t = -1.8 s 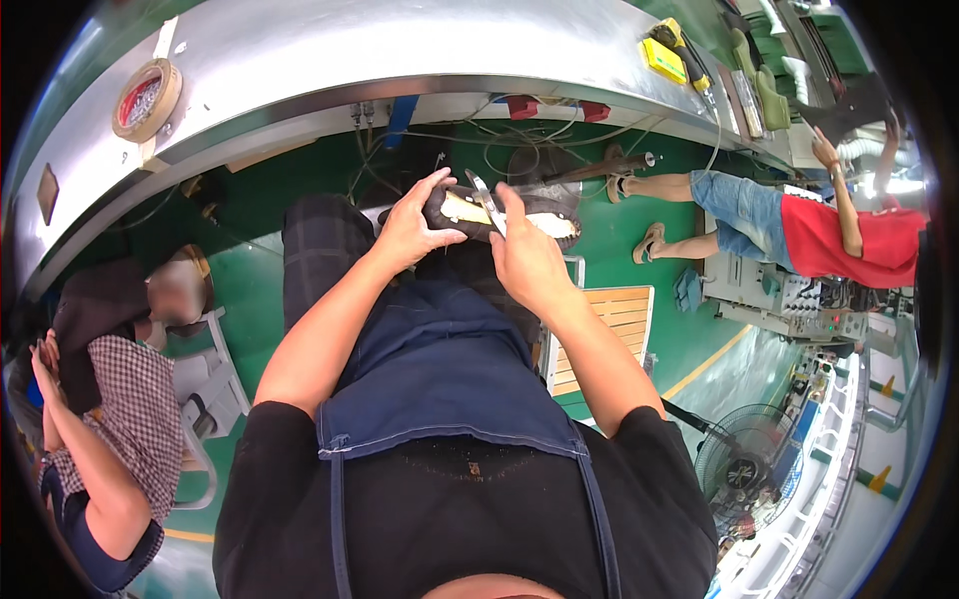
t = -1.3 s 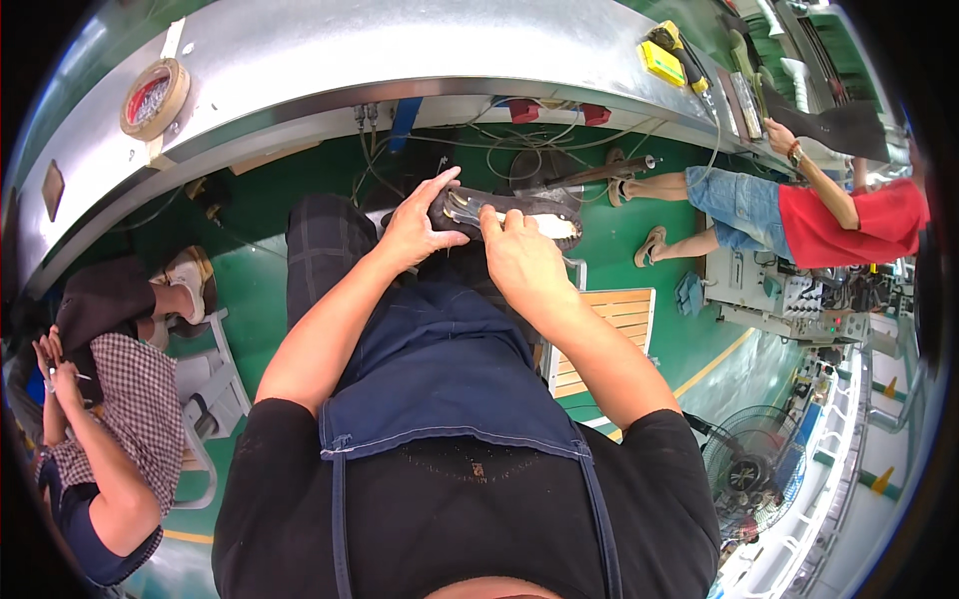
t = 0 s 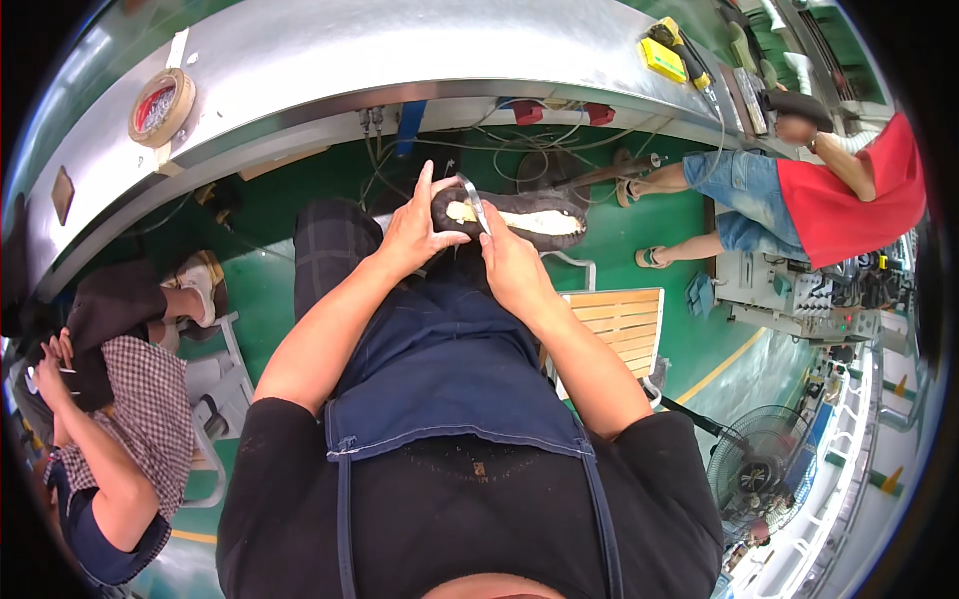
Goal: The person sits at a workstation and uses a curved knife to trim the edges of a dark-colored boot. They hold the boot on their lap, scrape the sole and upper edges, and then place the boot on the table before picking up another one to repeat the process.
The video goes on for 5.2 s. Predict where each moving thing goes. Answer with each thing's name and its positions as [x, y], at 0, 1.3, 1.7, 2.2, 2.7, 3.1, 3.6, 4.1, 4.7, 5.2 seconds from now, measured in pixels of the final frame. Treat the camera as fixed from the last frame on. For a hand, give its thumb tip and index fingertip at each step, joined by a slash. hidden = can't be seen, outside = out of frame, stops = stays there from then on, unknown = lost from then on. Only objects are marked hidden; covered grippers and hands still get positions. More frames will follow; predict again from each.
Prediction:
dark suede boot: [506, 214] [431, 43] outside [411, 16] outside outside [248, 1] stops
yellow-handled lasting pliers: [479, 211] [782, 167] [643, 121] [522, 41] outside [526, 18] [539, 21] [544, 27] [544, 24] [545, 15]
left hand: [464, 242]/[432, 159] [313, 55]/[340, 35] [231, 72]/[246, 62] [360, 92]/[319, 31] [299, 54]/[259, 46] [323, 80]/[263, 65] outside outside outside outside
right hand: [484, 235]/[490, 199] [779, 165]/[777, 144] [622, 117]/[613, 106] [493, 13]/[494, 23] outside [524, 36]/[536, 24] [546, 33]/[555, 22] [551, 38]/[561, 23] [551, 35]/[560, 23] [544, 26]/[563, 7]

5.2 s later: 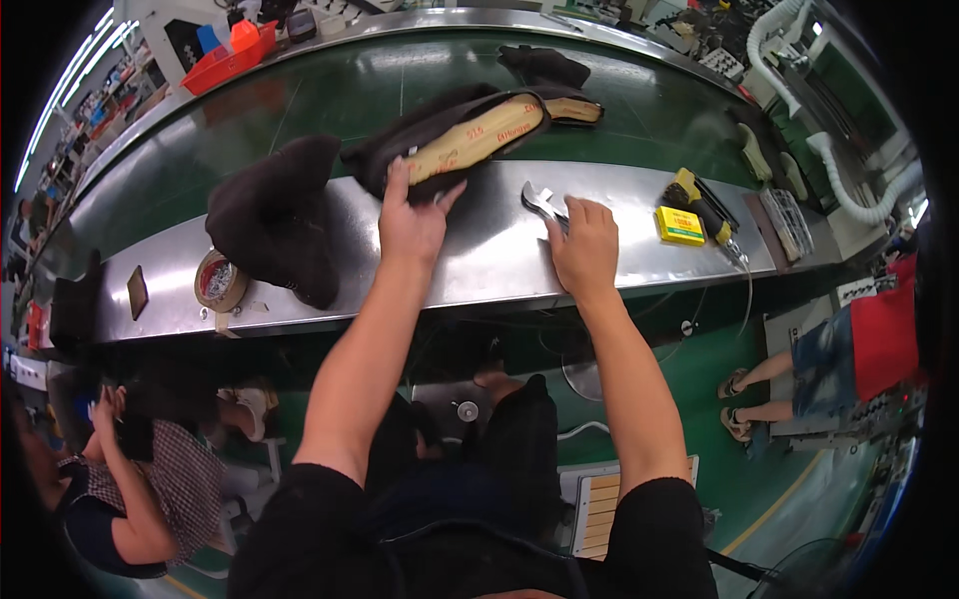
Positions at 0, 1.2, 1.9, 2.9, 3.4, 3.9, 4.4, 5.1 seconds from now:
dark suede boot: [450, 139] [420, 493] [376, 493] [376, 476] [431, 447] [437, 437] [442, 441] [444, 475]
yellow-handled lasting pliers: [551, 213] [553, 284] stops
left hand: [397, 162]/[409, 153] [414, 533]/[438, 447] [394, 428]/[428, 433] [394, 384]/[423, 385] [442, 418]/[462, 423] [441, 421]/[462, 433] [436, 424]/[458, 430] [452, 413]/[477, 421]
right hand: [551, 227]/[567, 201] [452, 542]/[479, 482] [422, 511]/[432, 460] [434, 409]/[439, 386] [476, 414]/[456, 426] [476, 412]/[451, 427] [476, 412]/[452, 425] [499, 400]/[469, 404]

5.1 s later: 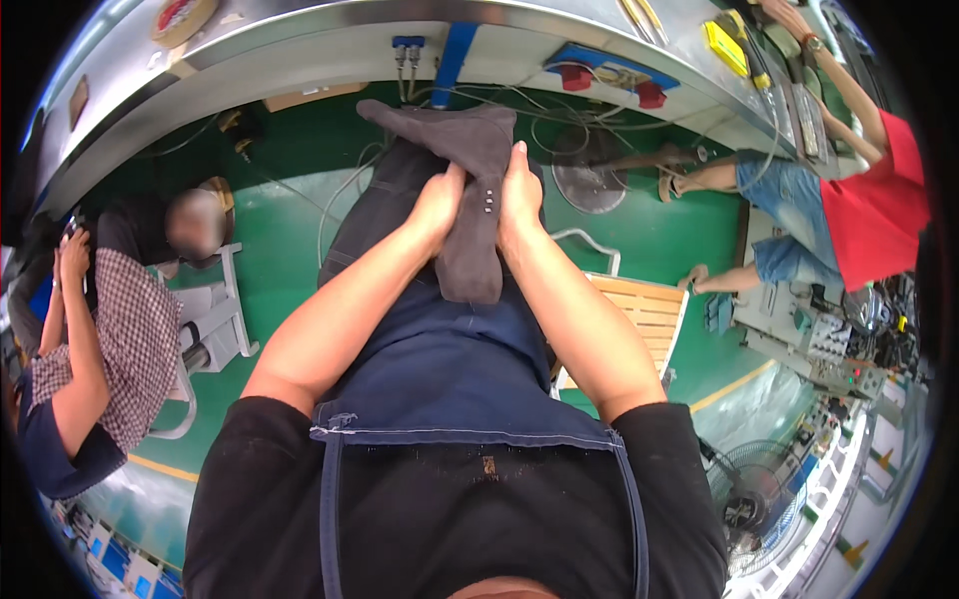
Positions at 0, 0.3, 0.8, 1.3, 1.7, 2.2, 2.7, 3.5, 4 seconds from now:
dark suede boot: [474, 192] [463, 187] [457, 191] [471, 193] [464, 194] [459, 220] [451, 221] [466, 205] [464, 196]
left hand: [459, 153]/[483, 174] [446, 150]/[474, 170] [431, 158]/[474, 183] [438, 196]/[482, 198] [435, 200]/[476, 199] [451, 290]/[464, 206] [475, 317]/[462, 226] [451, 203]/[459, 185] [464, 201]/[488, 200]
right hand: [521, 141]/[479, 148] [512, 129]/[471, 144] [503, 132]/[461, 150] [516, 128]/[492, 144] [508, 131]/[493, 138] [513, 180]/[468, 197] [502, 190]/[459, 200] [502, 162]/[466, 171] [510, 152]/[502, 150]

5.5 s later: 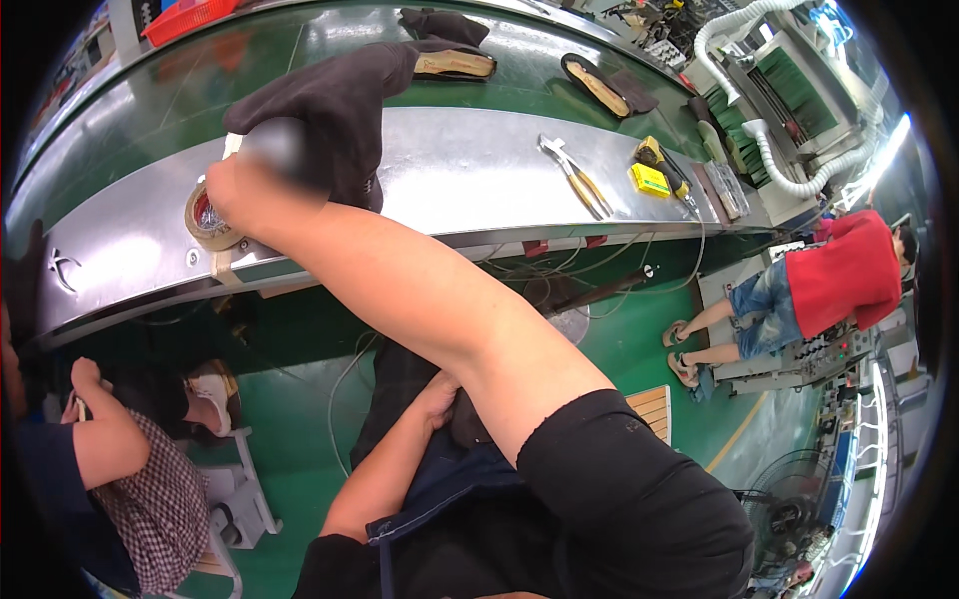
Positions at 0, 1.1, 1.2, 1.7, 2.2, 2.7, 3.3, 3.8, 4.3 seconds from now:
dark suede boot: [470, 419] [491, 369] [490, 369] [491, 369] [494, 371] [499, 373] [503, 373] [500, 372] [496, 370]
yellow-handled lasting pliers: [574, 175] [574, 175] [574, 175] [574, 175] [574, 175] [590, 220] [611, 294] [591, 336] [532, 347]
left hand: [475, 368]/[484, 361] [477, 359]/[495, 363] [475, 357]/[493, 362] [478, 357]/[497, 364] [485, 359]/[500, 368] [486, 361]/[501, 367] [490, 359]/[506, 365] [487, 360]/[508, 364] [482, 352]/[503, 356]
right hand: [223, 195]/[226, 189] [529, 361]/[527, 358] [526, 363]/[523, 360] [518, 367]/[517, 365] [520, 381]/[528, 371] [549, 178]/[567, 152] [605, 329]/[592, 275] [598, 376]/[577, 341] [567, 387]/[545, 342]

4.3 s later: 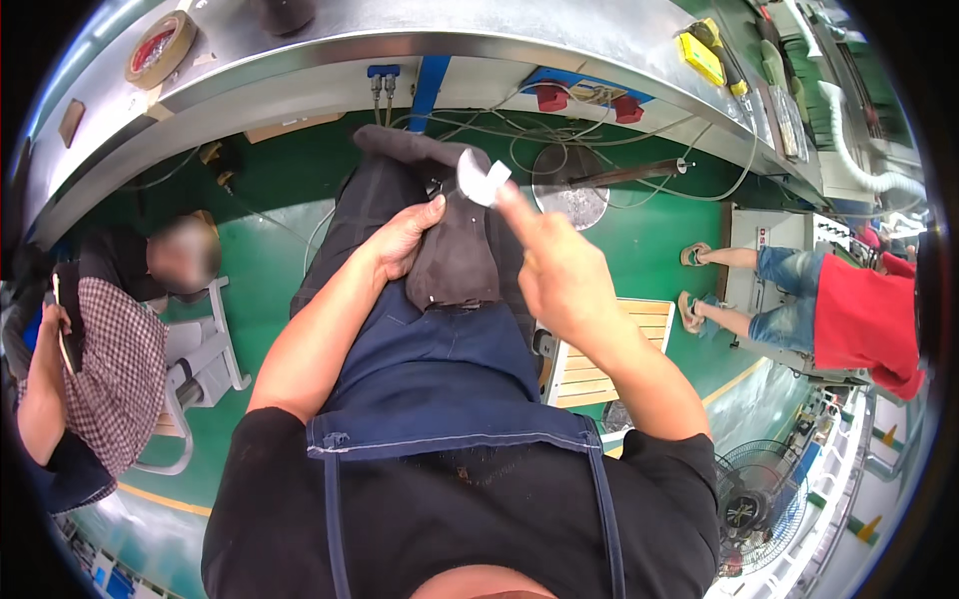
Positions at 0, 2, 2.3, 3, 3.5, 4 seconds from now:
dark suede boot: [457, 222] [433, 244] [439, 246] [428, 242] [425, 246] [435, 241]
yellow-handled lasting pliers: [502, 198] [463, 240] [466, 242] [464, 200] [467, 204] [483, 216]
left hand: [439, 194]/[472, 207] [420, 158]/[451, 188] [441, 185]/[458, 181] [435, 213]/[454, 165] [429, 241]/[448, 174] [356, 236]/[386, 199]
right hand: [537, 258]/[512, 187] [469, 268]/[479, 253] [482, 270]/[487, 263] [478, 242]/[465, 184] [478, 237]/[482, 190] [459, 244]/[455, 245]

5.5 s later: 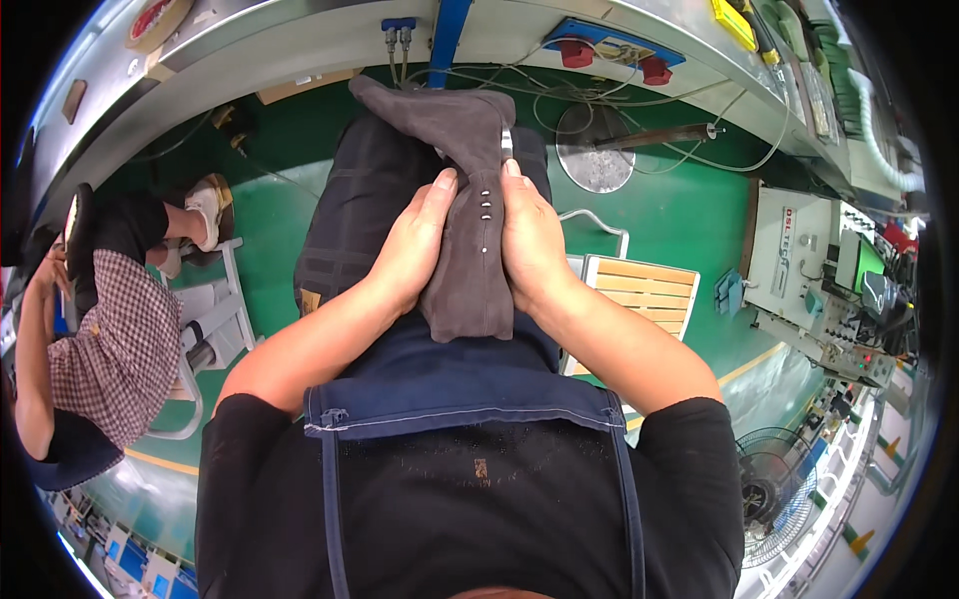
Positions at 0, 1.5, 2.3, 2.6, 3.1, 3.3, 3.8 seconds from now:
dark suede boot: [470, 213] [439, 199] [460, 183] [469, 182] [481, 172] [482, 162] [478, 189]
yellow-handled lasting pliers: [508, 153] hidden hidden [507, 129] outside outside outside
small metal tack: [484, 250] [445, 222] [467, 207] [481, 206] hidden hidden hidden
left hand: [442, 172]/[466, 179] [417, 171]/[439, 187] [442, 141]/[470, 161] [455, 144]/[485, 163] [466, 135]/[491, 157] [463, 132]/[492, 155] [456, 132]/[488, 163]
right hand: [514, 163]/[476, 176] [461, 157]/[439, 176] [492, 128]/[460, 144] [503, 133]/[492, 144] outside outside [177, 7]/[182, 1]

